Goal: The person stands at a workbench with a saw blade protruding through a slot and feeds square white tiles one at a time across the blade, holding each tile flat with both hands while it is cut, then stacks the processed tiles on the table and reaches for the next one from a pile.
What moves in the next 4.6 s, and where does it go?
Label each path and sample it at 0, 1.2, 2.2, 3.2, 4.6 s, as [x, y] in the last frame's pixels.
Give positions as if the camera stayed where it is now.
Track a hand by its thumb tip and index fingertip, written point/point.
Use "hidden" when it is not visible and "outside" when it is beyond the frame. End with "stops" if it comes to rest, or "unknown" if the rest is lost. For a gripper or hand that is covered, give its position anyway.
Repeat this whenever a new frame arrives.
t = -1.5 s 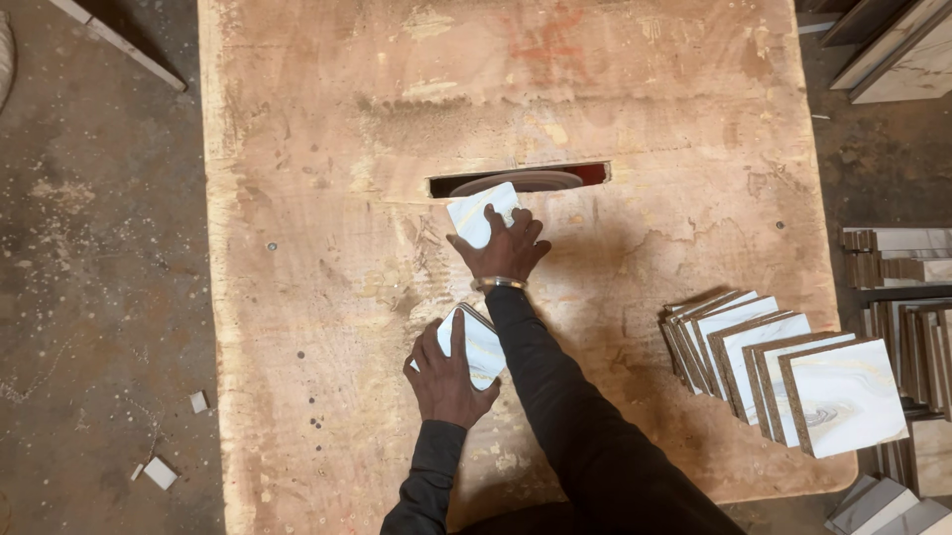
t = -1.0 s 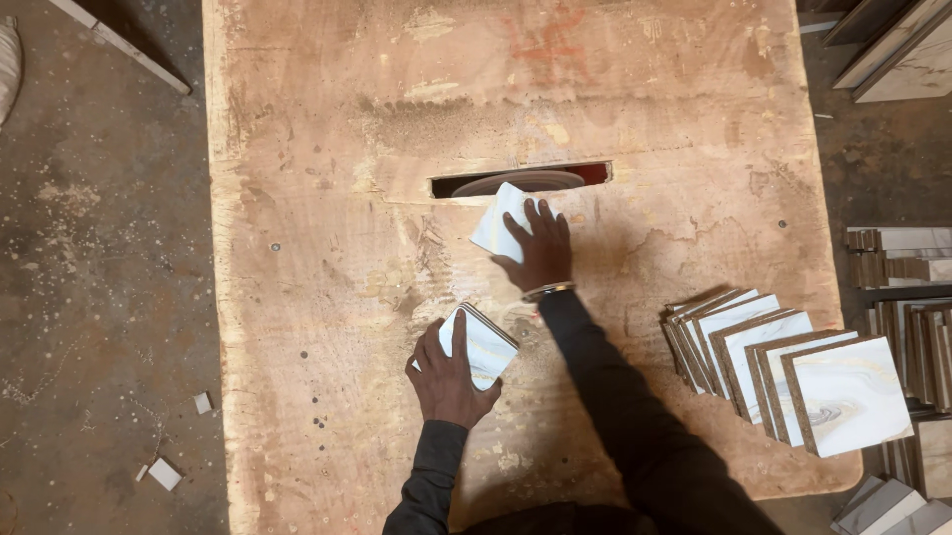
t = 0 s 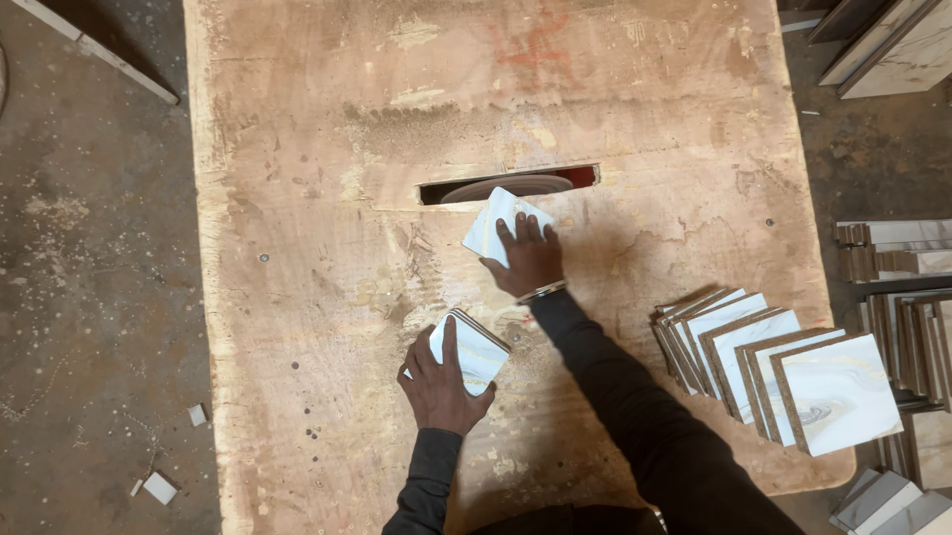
white marbled square tile: [507, 227] [509, 226] [540, 266] [470, 358] [476, 359]
white marbled square tile: [839, 392] [839, 392] [839, 392] [826, 367] [513, 246]
right hand: [484, 259]/[502, 218] [487, 263]/[502, 221] [531, 309]/[538, 224] [757, 383]/[887, 325] [484, 282]/[501, 233]

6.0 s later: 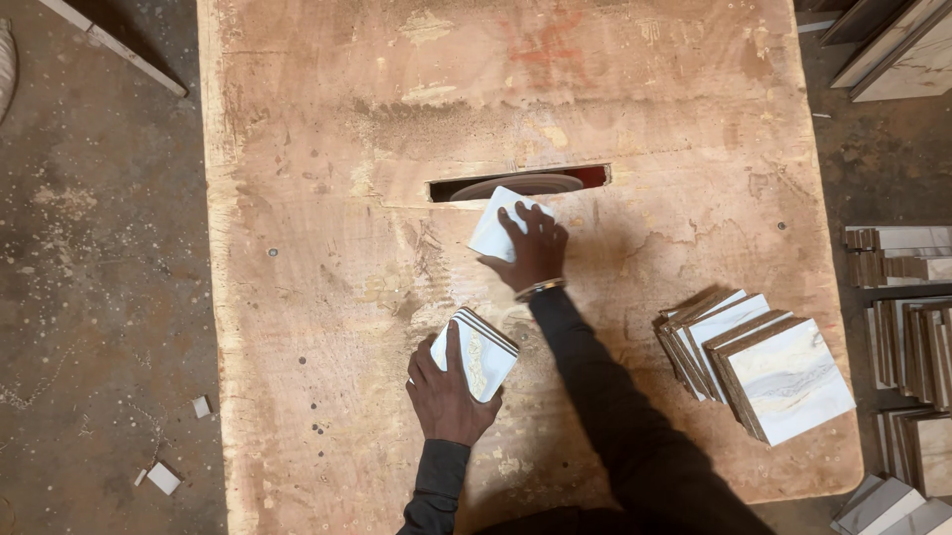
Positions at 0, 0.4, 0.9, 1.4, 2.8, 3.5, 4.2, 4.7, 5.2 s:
white marbled square tile: [510, 226] [532, 221] [510, 224] [495, 214] [474, 357] [484, 357] stops
white marbled square tile: [790, 380] [790, 380] [790, 380] [790, 380] [790, 380] [579, 286] [527, 225] [511, 223] [498, 215]
left hand: [493, 392]/[448, 322] [496, 391]/[451, 323] [497, 390]/[452, 321] [499, 386]/[455, 314] [511, 389]/[437, 316] [506, 382]/[438, 309] [506, 393]/[444, 320] [506, 394]/[449, 318] [513, 386]/[450, 316]
right hand: [480, 261]/[503, 210] [511, 263]/[516, 209] [470, 248]/[510, 211] [458, 233]/[517, 201] [597, 379]/[674, 324] [546, 333]/[574, 266] [506, 260]/[517, 214] [483, 250]/[509, 212] [459, 230]/[502, 198]

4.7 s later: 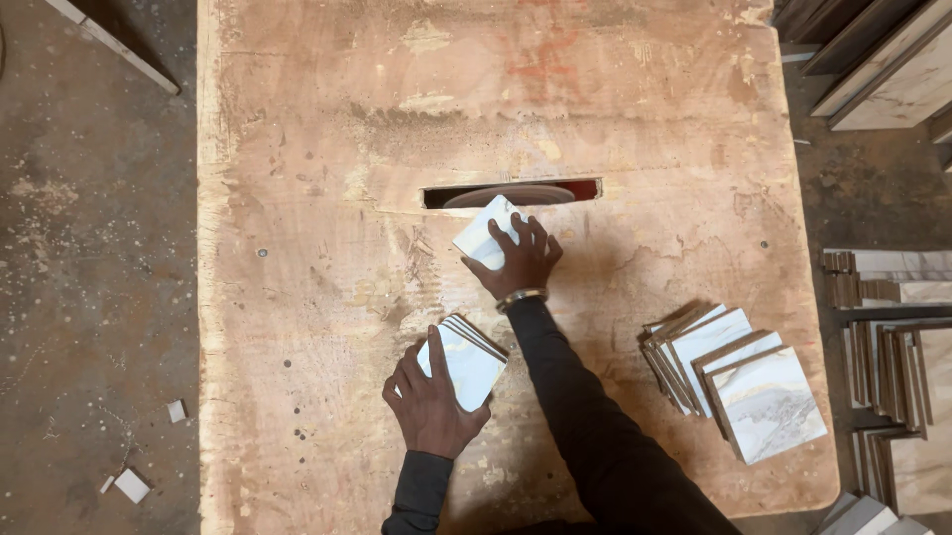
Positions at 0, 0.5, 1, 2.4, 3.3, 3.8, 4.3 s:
white marbled square tile: [494, 233] [482, 225] [505, 234] [506, 231] [501, 354] [468, 372] [481, 363]
white marbled square tile: [769, 404] [769, 404] [769, 404] [769, 404] [769, 404] [763, 374] [602, 304]
left hand: [483, 404]/[429, 326] [491, 397]/[430, 324] [489, 401]/[432, 324] [492, 396]/[434, 323] [495, 410]/[401, 327] [494, 393]/[427, 320] [488, 384]/[438, 311]
right hand: [466, 260]/[493, 223] [443, 239]/[486, 209] [478, 269]/[500, 221] [463, 255]/[498, 242] [484, 390]/[526, 324] [700, 383]/[794, 328] [555, 328]/[600, 270]

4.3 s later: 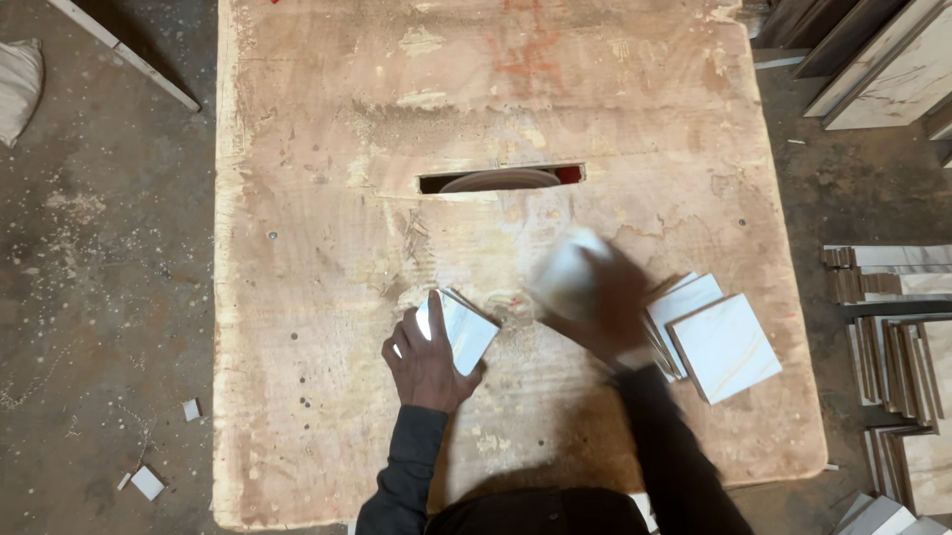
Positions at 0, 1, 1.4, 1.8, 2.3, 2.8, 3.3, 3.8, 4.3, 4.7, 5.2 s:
white marbled square tile: [573, 275] [488, 222] [481, 214] [485, 220] [520, 221] [518, 220] [497, 215] [499, 227] [474, 328] stops
white marbled square tile: [726, 348] [726, 348] [726, 348] [726, 348] [726, 348] [726, 348] [726, 348] [726, 348] [726, 348] [729, 334] [661, 295]
left hand: [477, 365]/[427, 294] [480, 378]/[435, 304] [482, 377]/[436, 303] [484, 374]/[436, 304] [486, 372]/[437, 303] [486, 375]/[438, 306] [486, 371]/[439, 301] [486, 372]/[442, 298] [485, 398]/[392, 315] [492, 369]/[431, 291] [493, 355]/[422, 293]
right hand: [537, 308]/[580, 253] [468, 256]/[499, 226] [446, 232]/[493, 215] [458, 250]/[497, 227] [504, 262]/[514, 213] [500, 259]/[518, 214] [459, 237]/[488, 236] [478, 269]/[517, 226] [475, 389]/[512, 309] [661, 348]/[749, 299] [612, 314]/[681, 263]

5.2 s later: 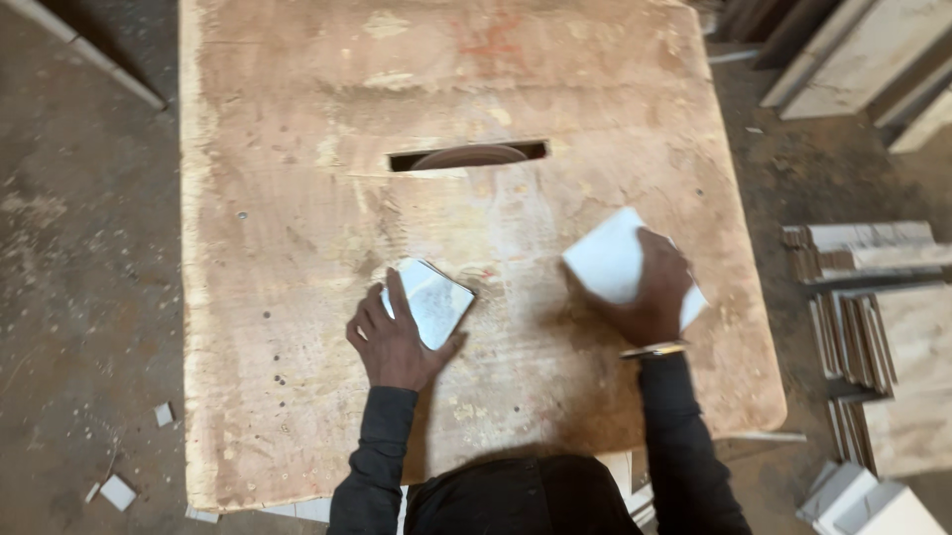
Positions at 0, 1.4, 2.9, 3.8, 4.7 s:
white marbled square tile: [613, 259] [461, 204] [494, 200] [458, 199] [422, 291]
left hand: [460, 334]/[388, 273] [464, 356]/[400, 295] [458, 347]/[392, 290] [461, 345]/[397, 288] [471, 344]/[372, 274]
right hand: [573, 285]/[634, 233] [444, 240]/[467, 194] [488, 242]/[489, 196] [427, 228]/[462, 212] [478, 308]/[526, 241]

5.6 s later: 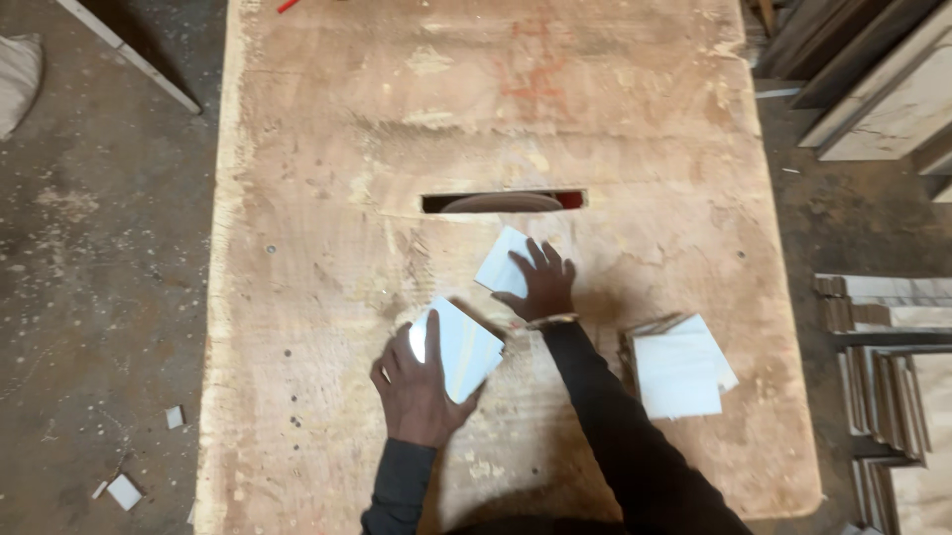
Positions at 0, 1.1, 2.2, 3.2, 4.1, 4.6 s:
white marbled square tile: [515, 266] [485, 242] [525, 244] [500, 242] [469, 340] [455, 347]
white marbled square tile: [677, 374] [677, 374] [677, 374] [677, 374] [689, 357] [580, 305]
left hand: [479, 387]/[427, 313] [476, 407]/[433, 326] [479, 404]/[437, 324] [482, 393]/[440, 318] [500, 392]/[429, 307] [484, 383]/[423, 313]
right hand: [494, 295]/[516, 245] [457, 263]/[500, 232] [513, 279]/[517, 232] [478, 269]/[523, 232] [616, 361]/[688, 327] [547, 338]/[583, 283]

